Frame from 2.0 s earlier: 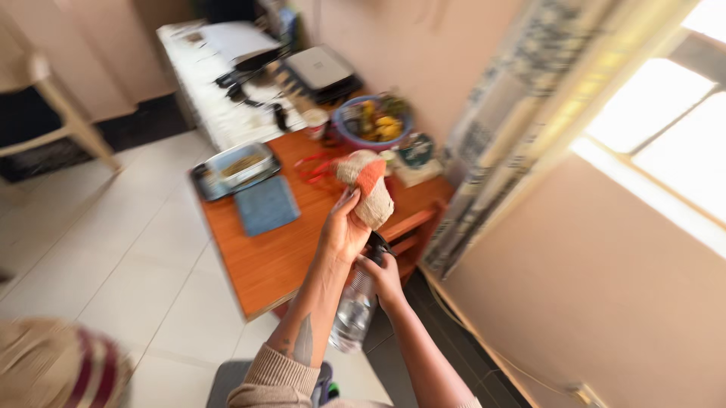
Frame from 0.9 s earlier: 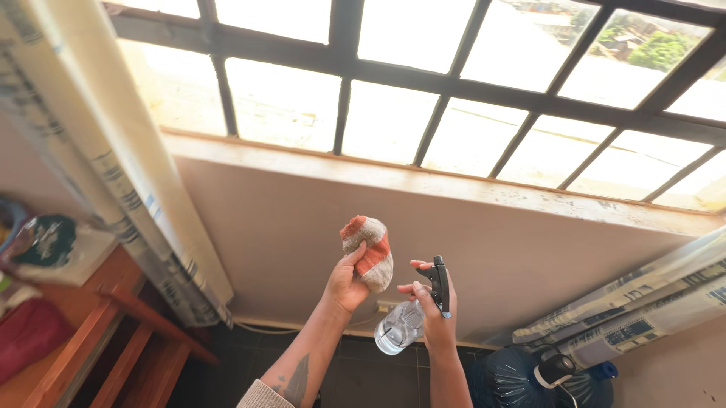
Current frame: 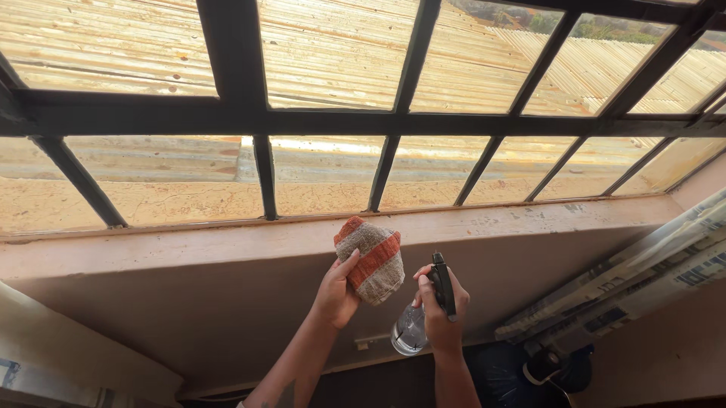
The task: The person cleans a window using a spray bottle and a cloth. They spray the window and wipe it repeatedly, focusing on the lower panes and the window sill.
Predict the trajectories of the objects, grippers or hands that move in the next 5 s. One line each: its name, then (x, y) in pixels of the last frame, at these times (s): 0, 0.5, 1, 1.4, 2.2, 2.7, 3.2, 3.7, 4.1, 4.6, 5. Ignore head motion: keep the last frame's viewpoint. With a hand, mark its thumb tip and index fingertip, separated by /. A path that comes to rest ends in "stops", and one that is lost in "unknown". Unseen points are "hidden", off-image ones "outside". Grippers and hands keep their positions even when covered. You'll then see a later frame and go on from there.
orange and beige striped cloth: (372, 260) (427, 243) (423, 244) (407, 248) (377, 233) (376, 199) (394, 202) (430, 187) (449, 172) (450, 168) (439, 167)
clear spray bottle with black trigger: (422, 316) (472, 294) (480, 290) (466, 292) (451, 289) (445, 300) (451, 290) (462, 282) (465, 286) (459, 276) (462, 279)
left hand: (354, 251)/(367, 242) (411, 236)/(420, 226) (407, 238)/(408, 233) (387, 243)/(388, 237) (362, 232)/(365, 221) (400, 220)/(392, 194) (398, 226)/(401, 213) (431, 196)/(448, 180) (457, 189)/(483, 171) (450, 181)/(481, 167) (459, 182)/(472, 156)
right hand: (424, 278)/(419, 276) (470, 261)/(466, 252) (463, 262)/(463, 262) (461, 258)/(456, 256) (468, 247)/(460, 244) (449, 263)/(441, 258) (455, 258)/(446, 253) (469, 252)/(462, 243) (472, 258)/(465, 249) (466, 248)/(458, 239) (472, 249)/(463, 241)

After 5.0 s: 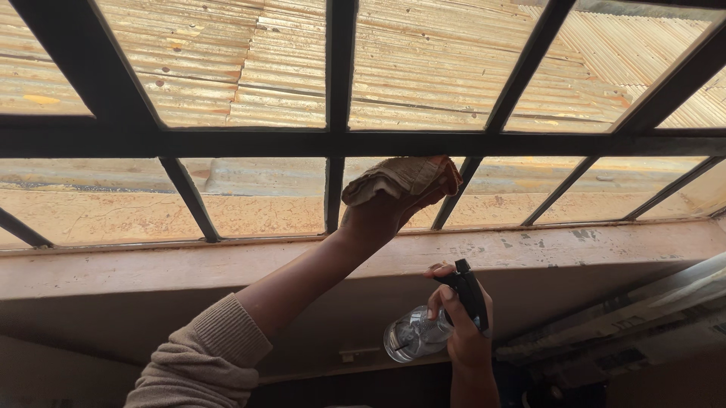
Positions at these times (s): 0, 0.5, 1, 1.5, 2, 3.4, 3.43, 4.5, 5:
orange and beige striped cloth: (406, 181) (385, 184) (362, 200) (362, 203) (391, 206) (397, 188) (398, 191) (401, 182) (364, 184)
clear spray bottle with black trigger: (430, 324) (433, 323) (435, 331) (442, 329) (449, 331) (448, 325) (447, 325) (436, 322) (443, 325)
left hand: (434, 199)/(445, 168) (411, 202)/(423, 175) (371, 218)/(379, 196) (356, 221)/(377, 208) (388, 225)/(406, 217) (419, 220)/(431, 207) (419, 221)/(433, 204) (422, 208)/(447, 178) (398, 208)/(408, 177)
right hand: (445, 287)/(436, 274) (450, 286)/(443, 270) (455, 291)/(446, 276) (467, 286)/(456, 273) (465, 288)/(456, 276) (465, 287)/(457, 274) (464, 286)/(457, 274) (452, 287)/(446, 272) (459, 289)/(452, 275)

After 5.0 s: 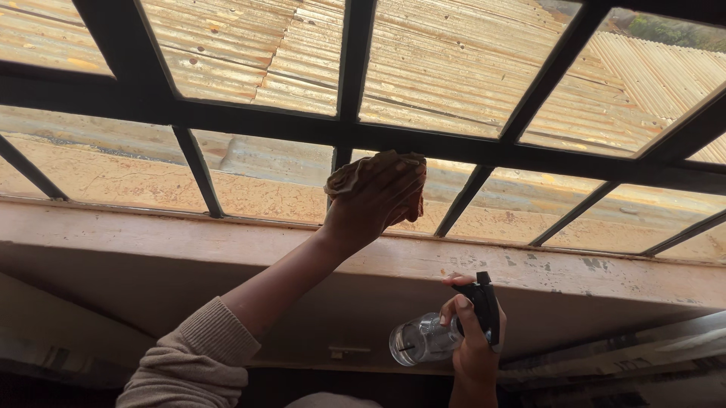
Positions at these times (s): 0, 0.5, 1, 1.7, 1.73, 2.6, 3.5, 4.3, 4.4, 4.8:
orange and beige striped cloth: (381, 179) (390, 187) (406, 205) (400, 198) (393, 195) (385, 171) (422, 194) (381, 189) (386, 181) (413, 206)
clear spray bottle with black trigger: (439, 331) (434, 326) (436, 330) (425, 325) (424, 327) (423, 324) (427, 319) (439, 338) (440, 340) (435, 333)
left hand: (412, 208)/(426, 178) (406, 218)/(430, 189) (413, 232)/(444, 211) (408, 236)/(438, 208) (404, 233)/(432, 203) (408, 211)/(432, 174) (437, 221)/(463, 199) (392, 223)/(416, 192) (412, 216)/(427, 178) (414, 236)/(448, 215)
right hand: (461, 297)/(456, 283) (457, 292)/(453, 277) (457, 296)/(452, 280) (444, 293)/(441, 278) (445, 293)/(441, 278) (441, 290)/(436, 275) (450, 287)/(446, 270) (466, 306)/(462, 290) (467, 307)/(465, 290) (456, 300)/(453, 284)

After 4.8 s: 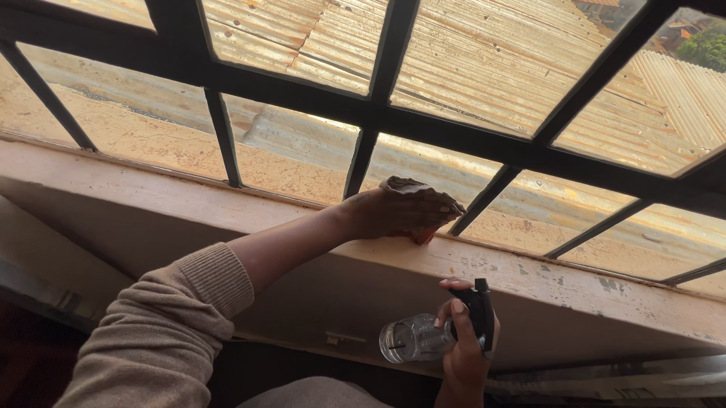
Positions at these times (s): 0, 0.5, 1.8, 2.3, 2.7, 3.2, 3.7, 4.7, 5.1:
orange and beige striped cloth: (422, 203) (456, 191) (394, 182) (266, 147) (335, 176) (231, 159) (244, 157) (297, 163) (282, 155)
clear spray bottle with black trigger: (431, 332) (433, 331) (436, 328) (417, 321) (360, 313) (299, 312) (305, 314) (388, 305) (435, 228)
left hand: (420, 234)/(457, 215) (473, 220)/(499, 194) (413, 207)/(432, 182) (295, 168)/(278, 126) (343, 206)/(363, 176) (250, 188)/(260, 156) (273, 191)/(269, 148) (320, 199)/(328, 160) (306, 188)/(313, 153)
right hand: (456, 301)/(455, 286) (455, 300)/(452, 285) (455, 296)/(454, 282) (434, 290)/(433, 276) (375, 282)/(373, 267) (307, 278)/(304, 271) (308, 281)/(308, 271) (424, 263)/(435, 243) (462, 177)/(475, 172)

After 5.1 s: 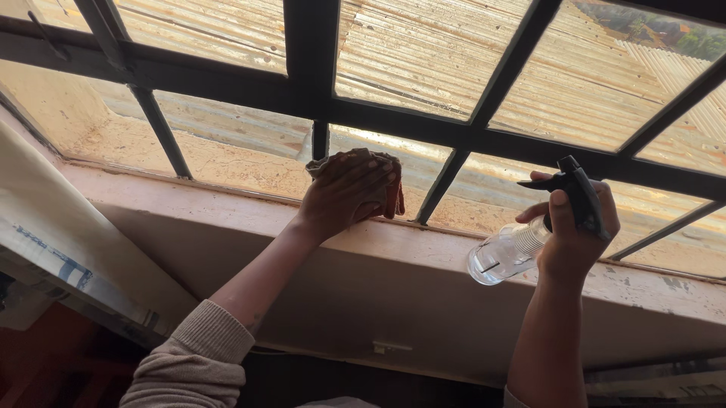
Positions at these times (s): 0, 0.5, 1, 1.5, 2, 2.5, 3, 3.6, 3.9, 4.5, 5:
orange and beige striped cloth: (361, 177) (390, 191) (389, 194) (358, 179) (377, 180) (386, 182) (344, 187) (369, 197) (349, 173) (371, 174) (412, 180)
clear spray bottle with black trigger: (530, 237) (525, 230) (512, 223) stops
left hand: (383, 206)/(392, 172) (412, 215)/(414, 180) (410, 219)/(413, 185) (312, 204)/(289, 169) (304, 203)/(294, 168) (299, 211)/(300, 169) (302, 205)/(292, 173) (304, 203)/(295, 177) (314, 205)/(288, 173) (312, 215)/(283, 168) (318, 217)/(294, 170)
right hand: (560, 188)/(568, 182) (508, 245)/(555, 222) (451, 252)/(455, 247) (347, 176)/(355, 165) (347, 173)/(370, 166) (336, 189)/(356, 160) (333, 209)/(323, 178) (346, 223)/(350, 191) (322, 195)/(339, 161) (352, 188)/(366, 159) (349, 190)/(406, 164)

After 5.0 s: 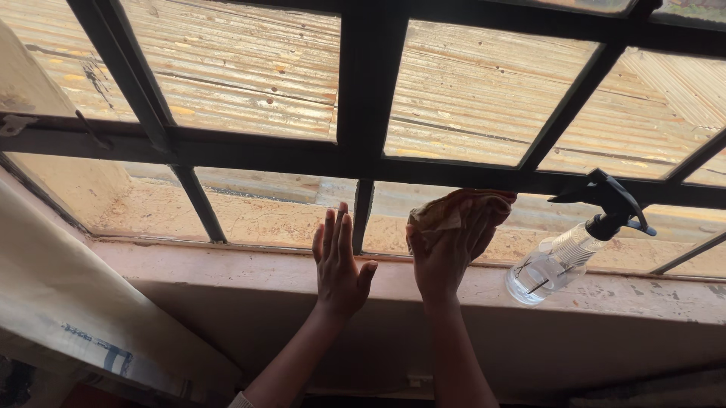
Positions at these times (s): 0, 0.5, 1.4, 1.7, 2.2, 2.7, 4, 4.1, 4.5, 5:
orange and beige striped cloth: (463, 216) (452, 212) (432, 210) (416, 227) (452, 230) (431, 239) (400, 229) (430, 229) (411, 228) (404, 234)
left hand: (375, 264)/(345, 217) (372, 262)/(340, 220) (381, 265)/(367, 222) (386, 271)/(361, 221) stops
right hand: (397, 230)/(455, 201) (402, 222)/(435, 197) (404, 231)/(411, 201) (419, 247)/(405, 224) (428, 240)/(423, 234) (429, 255)/(404, 237) (397, 244)/(376, 234) (415, 236)/(412, 227) (385, 233)/(393, 223) (379, 245)/(381, 237)

